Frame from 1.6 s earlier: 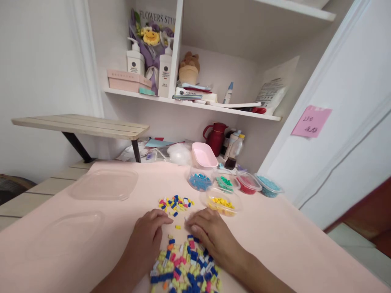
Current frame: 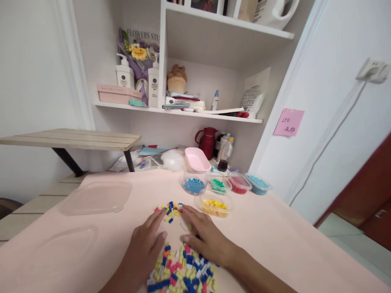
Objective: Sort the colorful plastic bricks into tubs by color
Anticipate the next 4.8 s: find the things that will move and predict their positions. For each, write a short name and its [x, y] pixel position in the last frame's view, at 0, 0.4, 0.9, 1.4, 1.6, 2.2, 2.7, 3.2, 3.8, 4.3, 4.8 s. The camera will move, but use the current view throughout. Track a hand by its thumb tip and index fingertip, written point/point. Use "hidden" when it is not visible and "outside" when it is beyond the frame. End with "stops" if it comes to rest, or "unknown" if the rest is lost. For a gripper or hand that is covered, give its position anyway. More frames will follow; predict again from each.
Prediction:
small yellow brick: hidden hidden hidden [176, 230] [176, 230] [176, 228] [176, 220] hidden hidden hidden hidden
left hand: [161, 232]/[167, 214] [159, 229]/[167, 218] [158, 235]/[169, 220] [156, 229]/[167, 227] [152, 226]/[163, 223] [151, 222]/[159, 221] [150, 222]/[157, 219] [150, 221]/[156, 220] [157, 236]/[167, 219] [163, 238]/[175, 222] [154, 234]/[170, 229]
right hand: [183, 241]/[181, 209] [184, 232]/[179, 209] [186, 229]/[179, 217] [186, 234]/[176, 229] [185, 236]/[175, 236] [185, 235]/[176, 240] [188, 236]/[175, 224] [225, 195]/[215, 193] [182, 236]/[175, 210] [178, 244]/[171, 214] [180, 244]/[170, 221]

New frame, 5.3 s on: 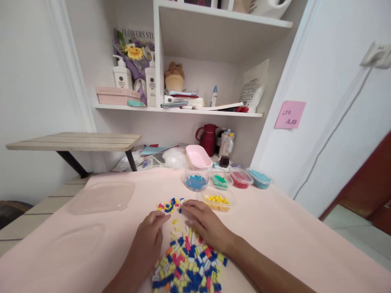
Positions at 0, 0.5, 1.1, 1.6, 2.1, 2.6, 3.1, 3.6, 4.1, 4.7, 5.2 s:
left hand: [160, 228]/[173, 217] [159, 231]/[173, 223] [156, 229]/[170, 224] [152, 226]/[165, 225] [152, 225]/[164, 225] [153, 223]/[162, 223] [155, 230]/[166, 213] [156, 231]/[169, 217] [156, 234]/[171, 218] [154, 236]/[174, 221] [155, 230]/[171, 219]
right hand: [189, 222]/[180, 210] [190, 217]/[181, 216] [186, 233]/[172, 229] [186, 229]/[176, 230] [186, 228]/[173, 224] [221, 196]/[212, 191] [181, 224]/[174, 198] [186, 215]/[176, 203] [187, 218]/[176, 208] [190, 216]/[179, 212] [186, 220]/[176, 214]

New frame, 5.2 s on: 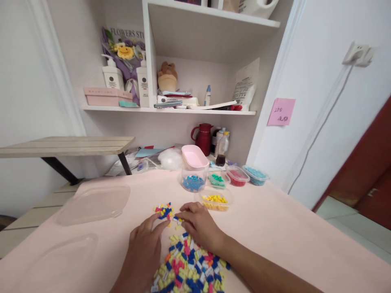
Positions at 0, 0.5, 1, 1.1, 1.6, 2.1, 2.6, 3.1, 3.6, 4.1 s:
small yellow brick: hidden hidden [183, 222] [183, 221] [187, 208] [189, 210] [208, 190] hidden hidden hidden
left hand: [153, 237]/[169, 223] [154, 238]/[168, 224] [155, 237]/[169, 224] [155, 237]/[168, 224] [155, 237]/[168, 223] [156, 236]/[168, 224] [155, 230]/[168, 222] [146, 247]/[168, 214] [149, 244]/[166, 221] [149, 239]/[167, 233]
right hand: [184, 223]/[174, 218] [190, 225]/[182, 225] [190, 222]/[178, 223] [190, 221]/[179, 221] [194, 206]/[186, 208] [194, 210]/[187, 211] [213, 190]/[206, 189] [192, 214]/[178, 203] [184, 215]/[174, 215] [182, 224]/[176, 223]

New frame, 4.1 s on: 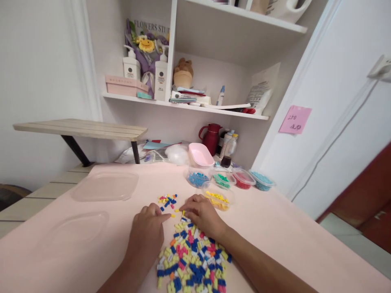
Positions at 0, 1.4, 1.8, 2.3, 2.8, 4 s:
left hand: [155, 223]/[171, 220] [161, 228]/[177, 221] [161, 229]/[177, 221] [158, 225]/[174, 218] stops
right hand: [187, 214]/[181, 212] [186, 208]/[179, 205] [180, 212]/[176, 215] [182, 209]/[177, 206] [190, 219]/[180, 209] [181, 222]/[178, 220]

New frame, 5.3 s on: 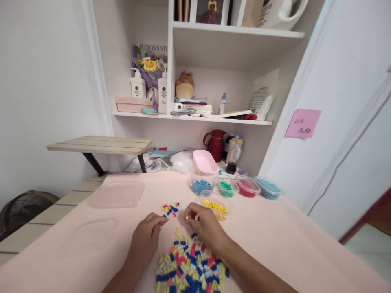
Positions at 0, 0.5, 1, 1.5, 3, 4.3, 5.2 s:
small yellow brick: hidden hidden hidden hidden hidden [172, 228] [183, 205]
left hand: [158, 225]/[168, 225] [157, 221]/[166, 218] [154, 219]/[162, 217] [154, 220]/[160, 206] [158, 229]/[170, 218] [154, 232]/[171, 218] [155, 224]/[167, 222]
right hand: [192, 222]/[186, 221] [224, 201]/[215, 191] [183, 233]/[171, 228] [185, 225]/[180, 225] [177, 232]/[175, 205] [181, 224]/[172, 218] [188, 205]/[183, 207]

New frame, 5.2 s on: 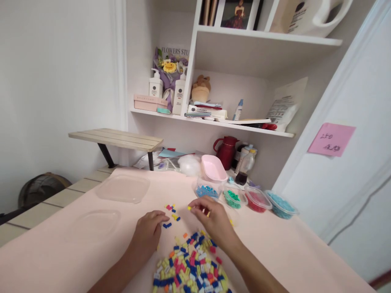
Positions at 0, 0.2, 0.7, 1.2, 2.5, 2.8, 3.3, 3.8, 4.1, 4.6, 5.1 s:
small yellow brick: [189, 208] [211, 195] hidden hidden hidden hidden hidden hidden hidden hidden hidden
small yellow brick: [175, 216] [175, 216] [175, 216] [175, 216] [185, 200] hidden hidden hidden hidden hidden hidden
small yellow brick: hidden hidden hidden hidden [182, 222] [182, 222] [182, 222] [183, 224] [184, 226] [204, 203] hidden
left hand: [158, 223]/[170, 223] [159, 223]/[170, 223] [164, 229]/[174, 220] [165, 233]/[177, 219] [160, 217]/[167, 217] [159, 216]/[165, 217] [156, 216]/[164, 213] [157, 216]/[165, 215] [157, 216]/[164, 216] [157, 217]/[165, 216] [158, 220]/[165, 211]
right hand: [194, 209]/[189, 210] [215, 196]/[212, 197] [219, 200]/[209, 198] [188, 231]/[176, 210] [194, 212]/[184, 205] [220, 198]/[214, 198] [194, 219]/[183, 215] [189, 225]/[181, 222] [189, 226]/[186, 228] [209, 204]/[206, 206] [212, 204]/[200, 198]

